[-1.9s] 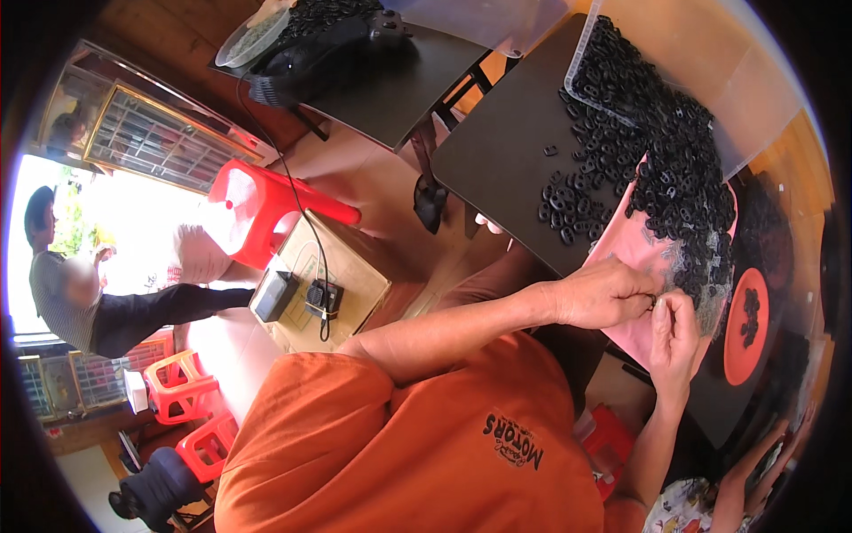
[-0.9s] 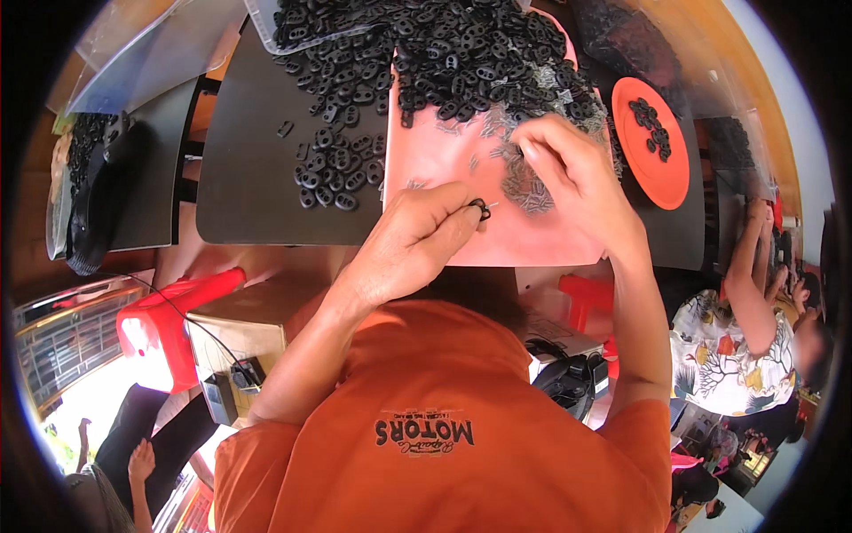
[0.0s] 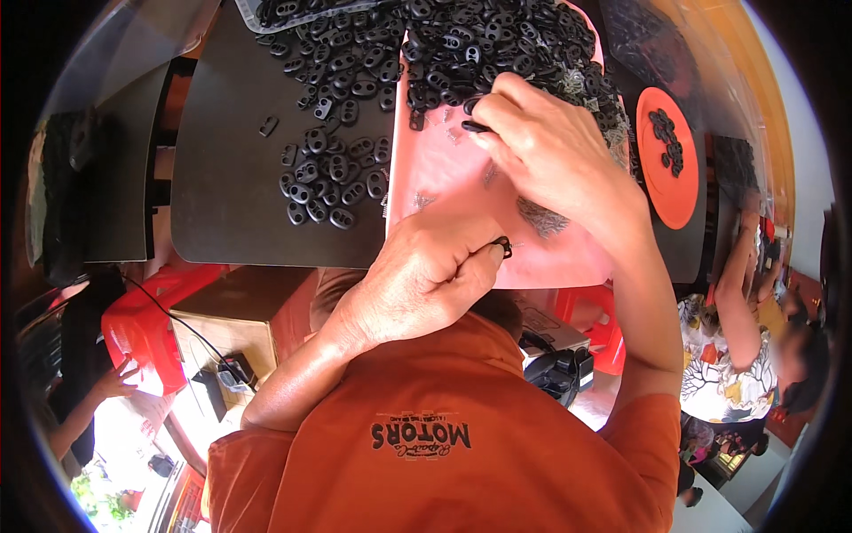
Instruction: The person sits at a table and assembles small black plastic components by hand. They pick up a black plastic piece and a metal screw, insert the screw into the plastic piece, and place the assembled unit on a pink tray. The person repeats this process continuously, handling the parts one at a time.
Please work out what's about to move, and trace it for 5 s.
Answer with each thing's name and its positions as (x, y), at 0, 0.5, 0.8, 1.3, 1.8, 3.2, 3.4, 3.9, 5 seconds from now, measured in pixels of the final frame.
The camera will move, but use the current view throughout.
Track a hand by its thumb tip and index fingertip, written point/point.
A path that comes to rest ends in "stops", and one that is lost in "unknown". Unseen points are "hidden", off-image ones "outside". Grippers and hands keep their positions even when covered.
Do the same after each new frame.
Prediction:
black plastic cord-lock insert with spring: (502, 247) (505, 248) (504, 245) (495, 227) (498, 243) (495, 246) (491, 246) (490, 245) (485, 239)
left hand: (487, 250)/(486, 257) (480, 249)/(486, 253) (488, 248)/(490, 251) (484, 243)/(482, 246) (483, 247)/(483, 255) (478, 252)/(479, 256) (476, 253)/(475, 260) (475, 255)/(469, 263) (473, 249)/(473, 253)
right hand: (490, 133)/(491, 121) (484, 146)/(477, 132) (496, 134)/(486, 124) (504, 213)/(517, 214) (489, 123)/(476, 113) (491, 100)/(480, 87) (489, 116)/(475, 98) (494, 129)/(477, 116) (446, 130)/(465, 114)

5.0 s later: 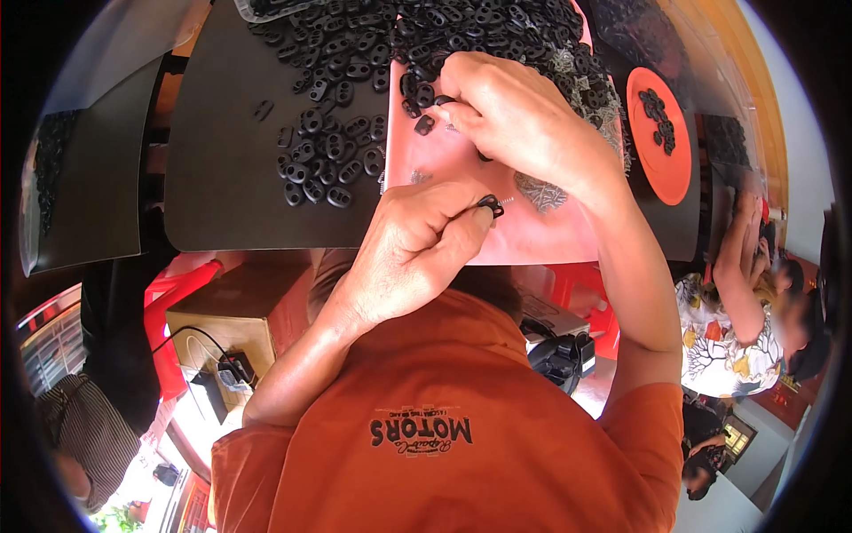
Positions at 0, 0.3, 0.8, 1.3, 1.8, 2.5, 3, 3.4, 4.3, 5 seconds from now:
black plastic cord-lock insert with spring: (490, 205) (491, 203) (472, 182) (466, 169) (420, 145) (306, 119) (152, 111) (129, 107) (122, 111) (121, 118)
left hand: (479, 215)/(478, 220) (480, 209)/(480, 217) (455, 183)/(473, 201) (459, 173)/(470, 198) (427, 168)/(434, 165) (304, 123)/(313, 136) (140, 116)/(155, 116) (121, 115)/(132, 109) (114, 115)/(125, 115) (118, 124)/(124, 117)
right hand: (445, 106)/(463, 91) (446, 99)/(468, 94) (497, 144)/(498, 168) (501, 151)/(501, 144) (438, 157)/(459, 153) (320, 106)/(343, 120) (234, 80)/(258, 93) (145, 143)/(156, 133) (122, 152)/(133, 142) (134, 152)/(138, 145)

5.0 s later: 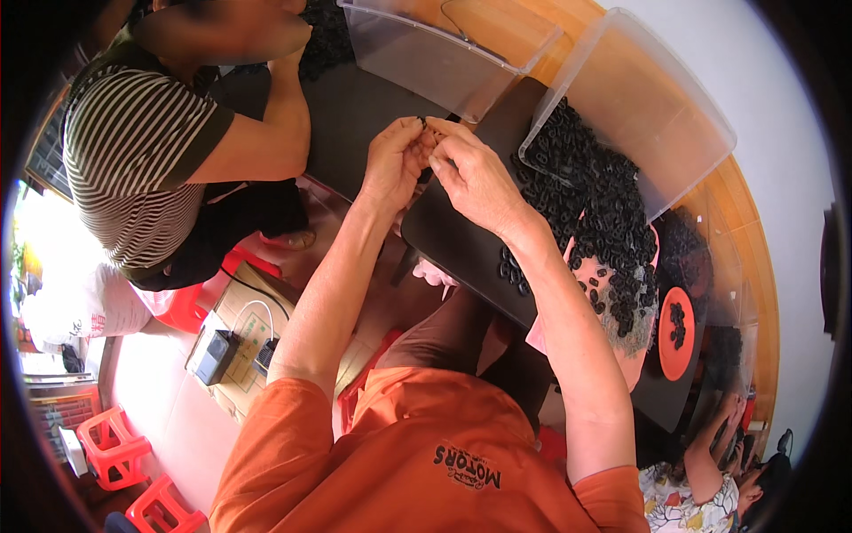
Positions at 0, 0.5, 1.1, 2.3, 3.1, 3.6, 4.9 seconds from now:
black plastic cord-lock insert with spring: (422, 121) (421, 121) (418, 120) (421, 120) (419, 119) (417, 120) (459, 147)
left hand: (417, 122)/(424, 123) (418, 124)/(424, 125) (412, 119)/(418, 120) (416, 120)/(426, 123) (412, 119)/(422, 120) (412, 120)/(418, 124) (455, 148)/(462, 150)
right hand: (436, 157)/(438, 156) (440, 154)/(436, 147) (434, 155)/(432, 149) (451, 161)/(439, 149) (451, 170)/(443, 156) (459, 183)/(461, 180) (494, 146)/(495, 149)

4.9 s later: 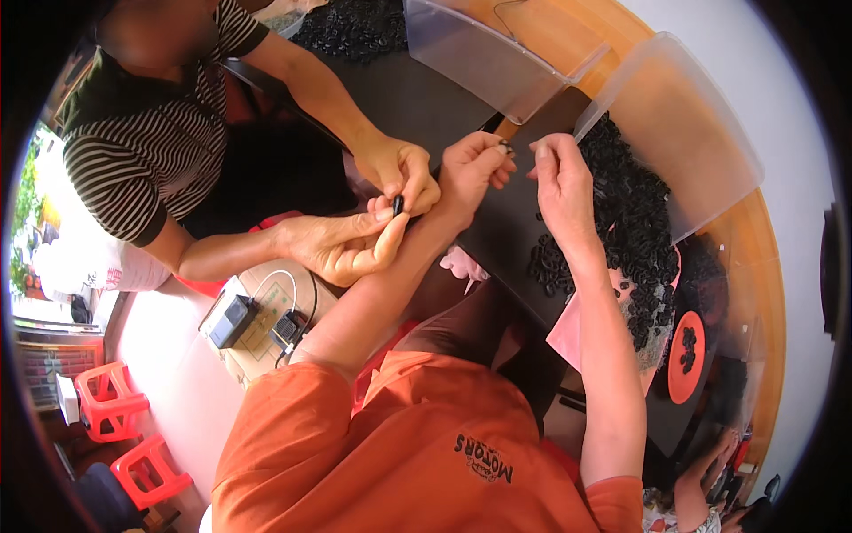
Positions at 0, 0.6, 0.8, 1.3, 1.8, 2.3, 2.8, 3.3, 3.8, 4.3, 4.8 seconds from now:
left hand: (501, 147)/(506, 149) (537, 173)/(529, 178) (536, 181)/(526, 182) (538, 85)/(529, 48) (359, 49)/(350, 43) (415, 74)/(410, 67) (388, 82)/(368, 78) (357, 70)/(329, 72) (362, 70)/(338, 69) (390, 97)/(358, 98) (427, 156)/(415, 146)
right hand: (538, 150)/(538, 152) (544, 157)/(549, 156) (544, 158)/(549, 157) (576, 198)/(582, 196) (587, 234)/(598, 224) (567, 249)/(578, 232) (562, 258)/(570, 240) (564, 263)/(568, 247) (562, 268)/(565, 255) (565, 279)/(571, 270) (551, 279)/(556, 271)

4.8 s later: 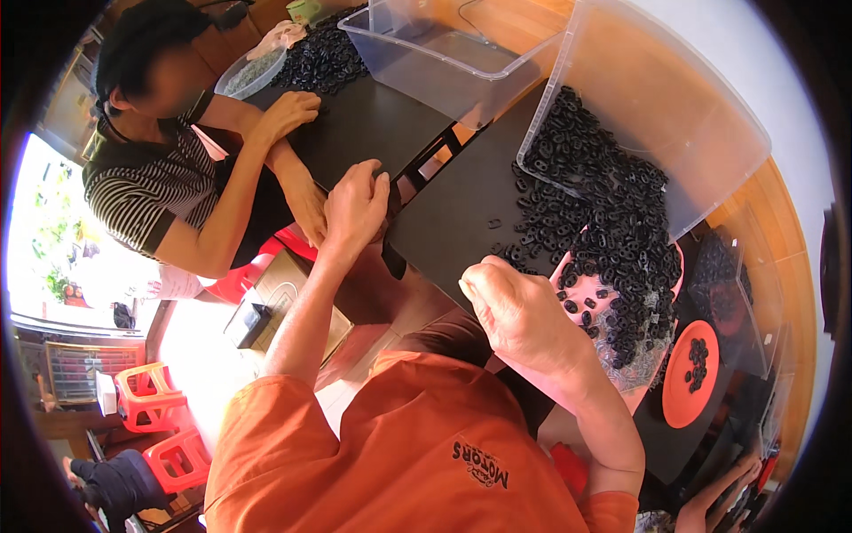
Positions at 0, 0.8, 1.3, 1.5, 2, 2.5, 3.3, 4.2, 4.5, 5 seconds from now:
black plastic cord-lock insert with spring: hidden hidden (420, 171) (422, 165) (430, 163) (433, 153) (432, 156) (438, 153) (436, 149) (433, 158)
left hand: (382, 176)/(375, 167) (453, 224)/(459, 233) (416, 173)/(423, 182) (416, 167)/(423, 173) (426, 163)/(432, 171) (425, 153)/(431, 163) (427, 156)/(432, 168) (432, 156)/(443, 163) (428, 151)/(442, 160) (430, 159)/(436, 165)
right hand: (474, 293)/(475, 285) (453, 200)/(457, 203) (442, 168)/(446, 172) (439, 167)/(443, 169) (429, 147)/(437, 156) (440, 150)/(444, 155) (437, 176)/(441, 173) (431, 172)/(438, 172) (442, 188)/(450, 190) (411, 175)/(411, 164)

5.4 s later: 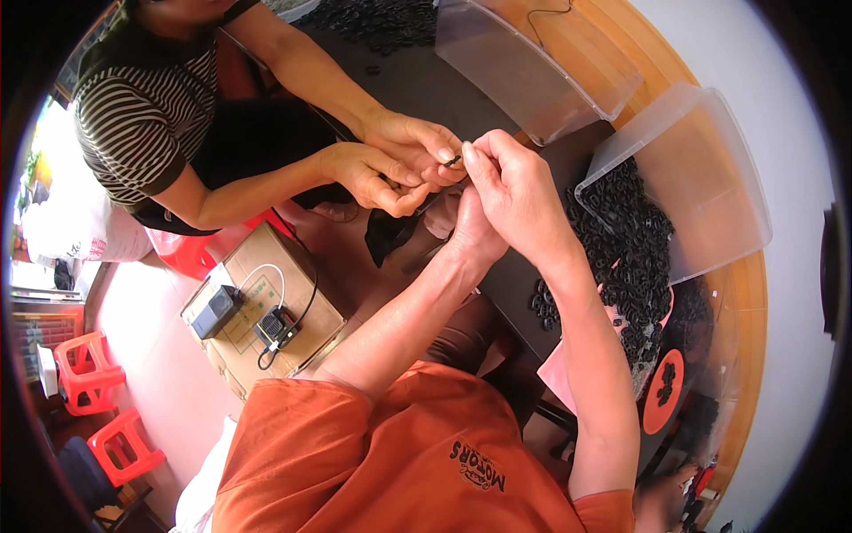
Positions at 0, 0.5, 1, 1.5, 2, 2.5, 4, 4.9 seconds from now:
left hand: (489, 162)/(510, 168) (489, 157)/(512, 159) (494, 162)/(517, 161) (495, 164)/(519, 161) (500, 167)/(522, 167) (506, 173)/(522, 184) stops
right hand: (463, 152)/(474, 163) (449, 149)/(470, 168) (471, 147)/(485, 162) (478, 146)/(483, 142) (471, 133)/(476, 143) (469, 99)/(480, 121) (449, 90)/(462, 108) (442, 93)/(453, 116)

